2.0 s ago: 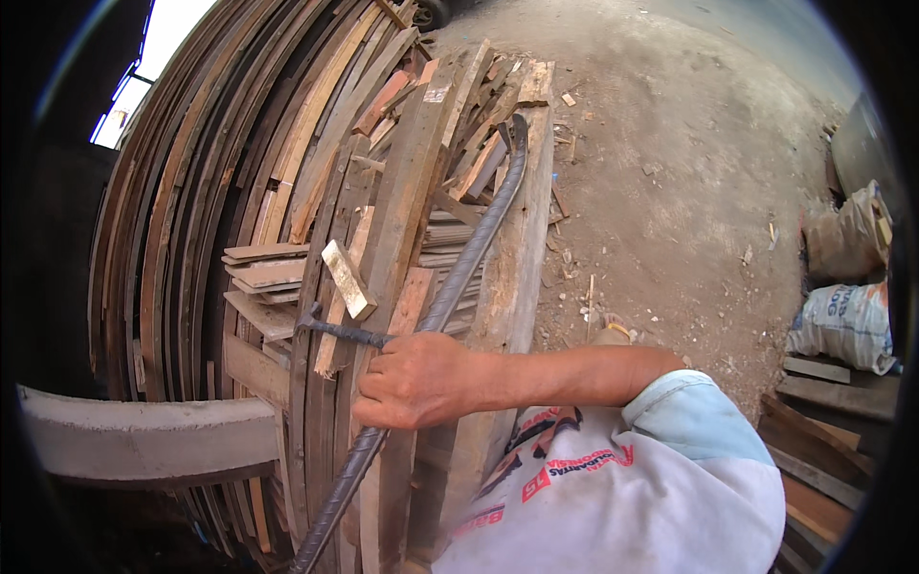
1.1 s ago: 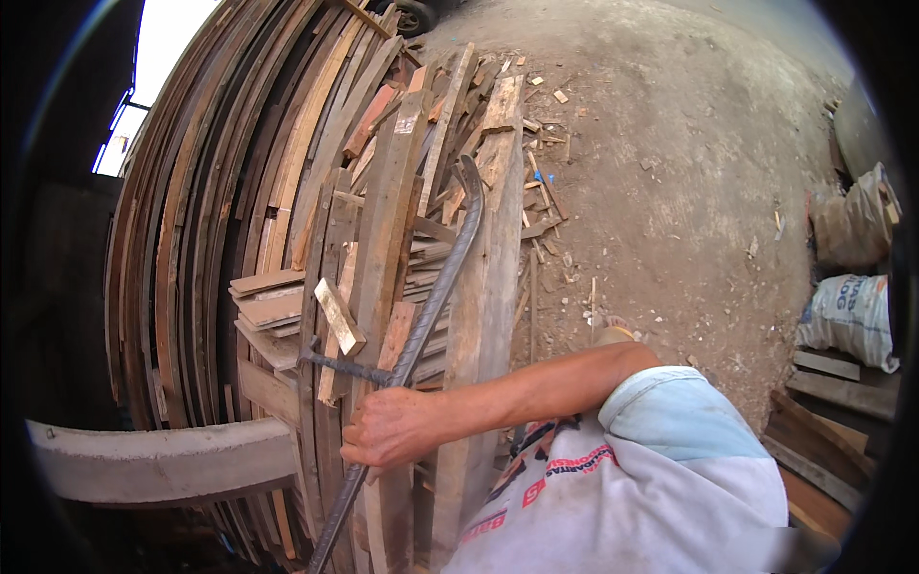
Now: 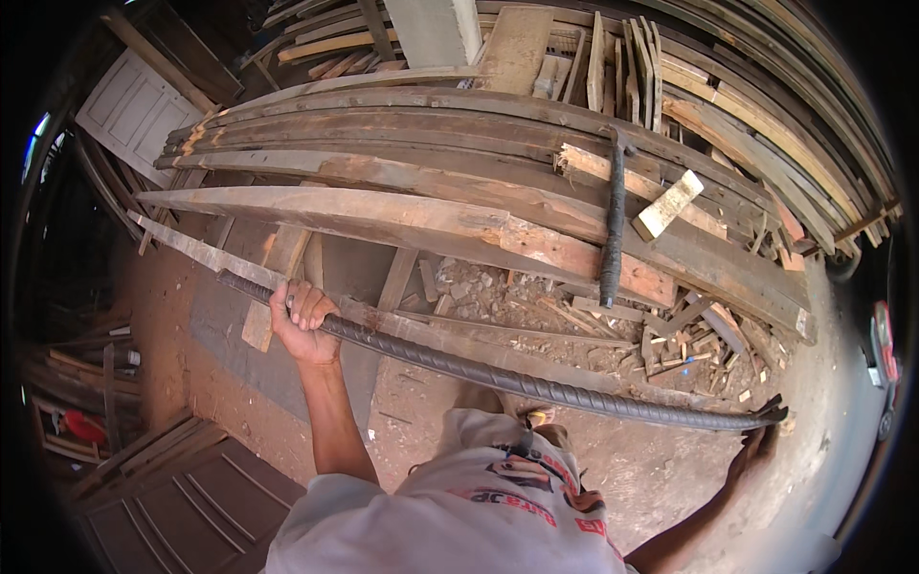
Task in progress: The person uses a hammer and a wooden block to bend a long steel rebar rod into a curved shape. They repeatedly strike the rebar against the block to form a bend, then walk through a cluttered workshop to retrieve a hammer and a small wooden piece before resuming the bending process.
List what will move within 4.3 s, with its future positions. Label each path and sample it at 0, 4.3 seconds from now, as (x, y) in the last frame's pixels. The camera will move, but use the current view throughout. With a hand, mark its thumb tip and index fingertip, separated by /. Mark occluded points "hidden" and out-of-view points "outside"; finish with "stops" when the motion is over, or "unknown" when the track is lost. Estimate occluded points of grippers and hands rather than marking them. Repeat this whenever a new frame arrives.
long steel rebar crowbar: (495, 377) (644, 368)
right hand: (763, 425)/(774, 413) (657, 373)/(672, 387)

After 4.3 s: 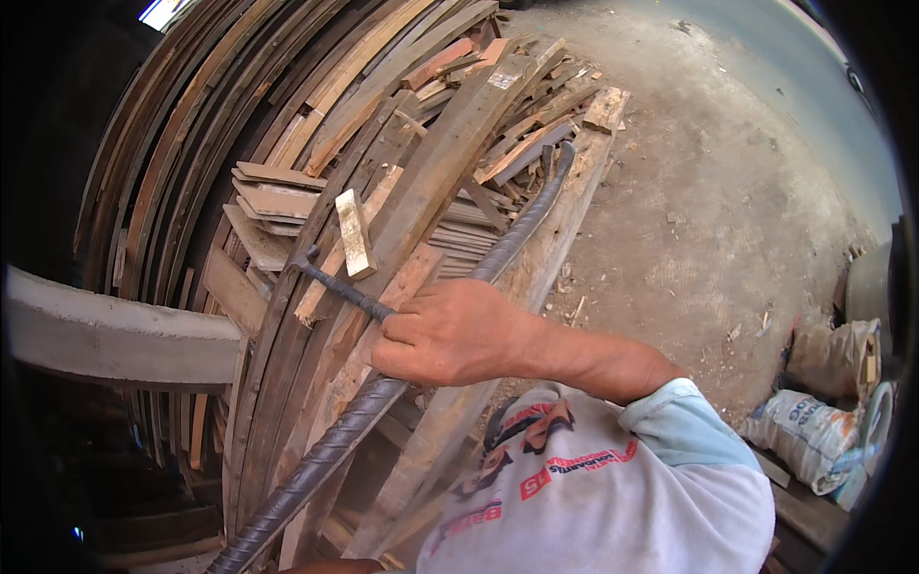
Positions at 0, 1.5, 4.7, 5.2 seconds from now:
long steel rebar crowbar: (409, 359) (426, 496) (418, 287) (445, 340)
right hand: (403, 357)/(414, 348) (375, 443)/(312, 379) (419, 275)/(441, 259) (470, 295)/(472, 285)

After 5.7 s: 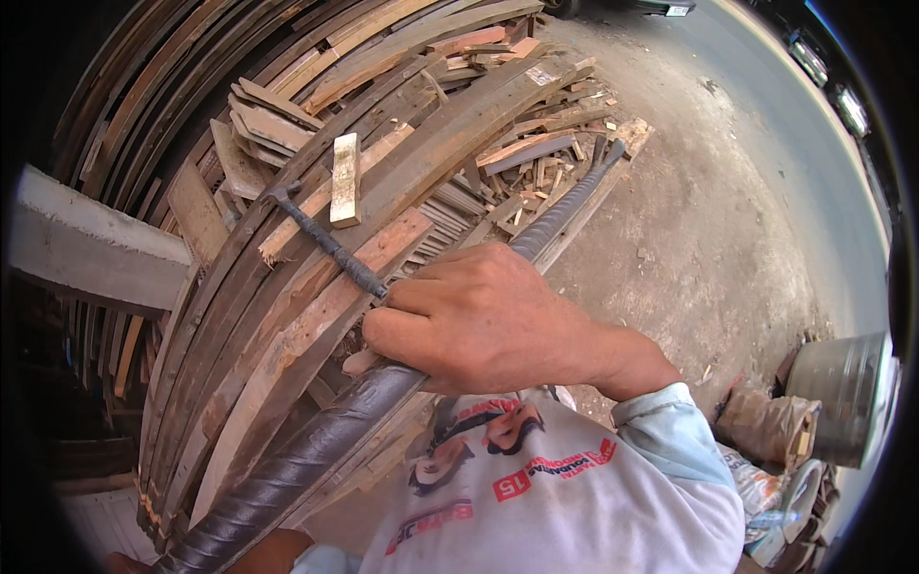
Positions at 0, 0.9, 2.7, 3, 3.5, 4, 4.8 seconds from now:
long steel rebar crowbar: (395, 380) (394, 394) (464, 467) (504, 484) (462, 573) (404, 521) hidden
right hand: (409, 353)/(421, 330) (403, 370)/(407, 361) (498, 355)/(493, 345) (521, 415)/(519, 403) (492, 468)/(490, 459) (461, 430)/(459, 426) (463, 497)/(465, 496)

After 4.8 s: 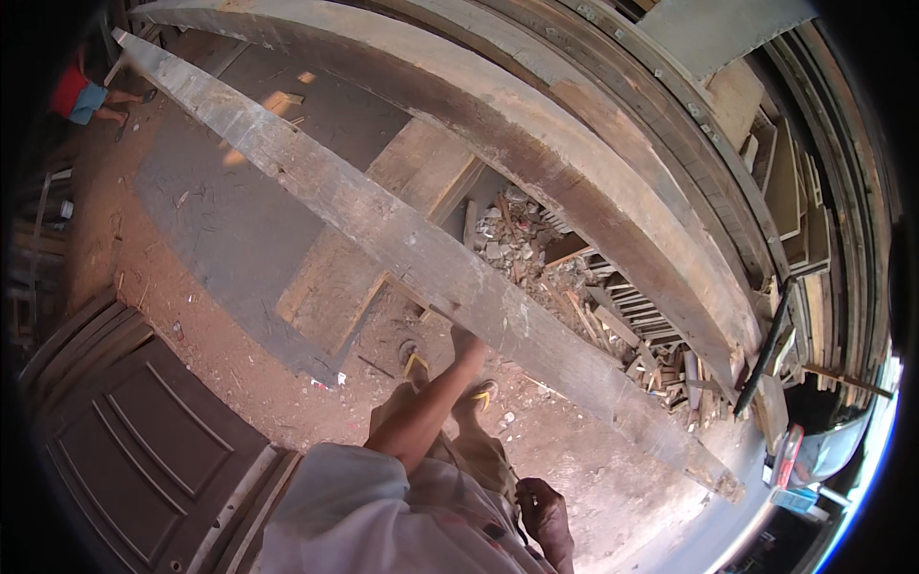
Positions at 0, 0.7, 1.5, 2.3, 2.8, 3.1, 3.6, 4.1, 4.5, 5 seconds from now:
left hand: (482, 308)/(479, 311) (436, 286)/(427, 285) (310, 451)/(314, 456) (178, 323)/(185, 327) (184, 349)/(187, 356) (122, 261)/(125, 264) (104, 210)/(106, 215) (103, 193)/(107, 198) (85, 130)/(87, 135) (85, 147)/(87, 151)
right hand: (524, 489)/(522, 487) (529, 475)/(527, 474) (357, 394)/(366, 395) (193, 203)/(200, 210) (117, 168)/(125, 172) (97, 157)/(105, 156) (95, 95)/(99, 98) (88, 82)/(91, 85) (86, 78)/(90, 80) unknown

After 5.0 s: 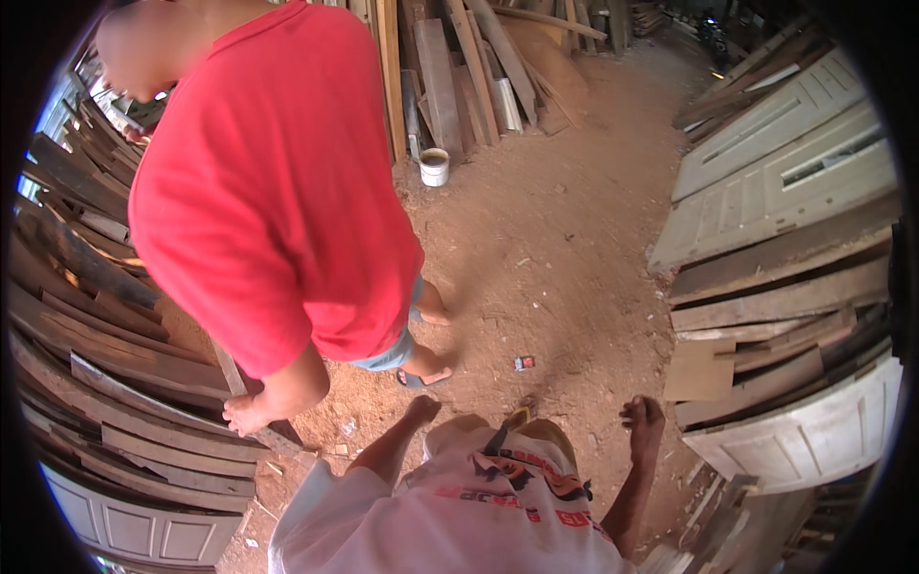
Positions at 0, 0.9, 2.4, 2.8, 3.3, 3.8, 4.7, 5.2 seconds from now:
left hand: (444, 404)/(435, 410) (325, 116)/(327, 119) (282, 178)/(285, 182) (283, 188)/(286, 190) (261, 172)/(259, 175) (244, 129)/(245, 132) (230, 135)/(232, 138) (225, 120)/(227, 122)
right hand: (636, 400)/(632, 402) (499, 166)/(502, 173) (338, 100)/(342, 104) (286, 91)/(291, 93) (273, 90)/(278, 92) (278, 81)/(281, 84) (250, 78)/(252, 80) (240, 77)/(243, 79)

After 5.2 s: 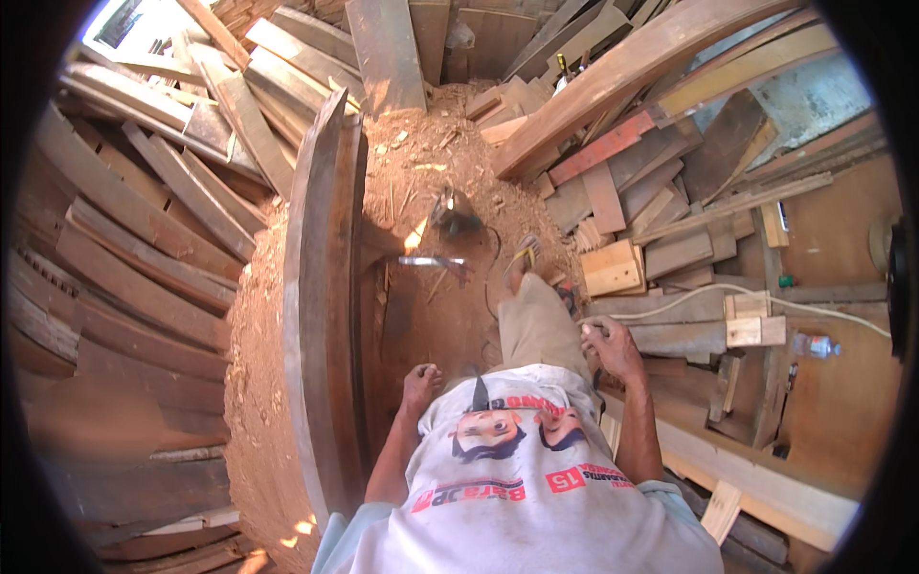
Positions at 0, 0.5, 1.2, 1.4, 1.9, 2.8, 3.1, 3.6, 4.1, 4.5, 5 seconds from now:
wooden-handled hammer: hidden hidden hidden hidden hidden (597, 84) (596, 66) (600, 43) (551, 25) (529, 75) (654, 165)
left hand: (433, 366)/(435, 367) (440, 220)/(441, 225) (474, 82)/(472, 92) (495, 72)/(488, 82) (585, 70)/(586, 72) (599, 85)/(611, 87) (601, 60)/(606, 61) (600, 23)/(600, 29) (565, 28)/(558, 31) (526, 83)/(530, 80) (644, 174)/(652, 167)
right hand: (586, 328)/(586, 329) (668, 117)/(668, 118) (698, 4)/outside (698, 14)/(710, 5) (688, 10)/(711, 3) (687, 10)/(715, 16) (687, 7)/(717, 17) (709, 46)/(724, 46) (688, 13)/(698, 6) (623, 57)/(628, 65) (529, 458)/(519, 458)

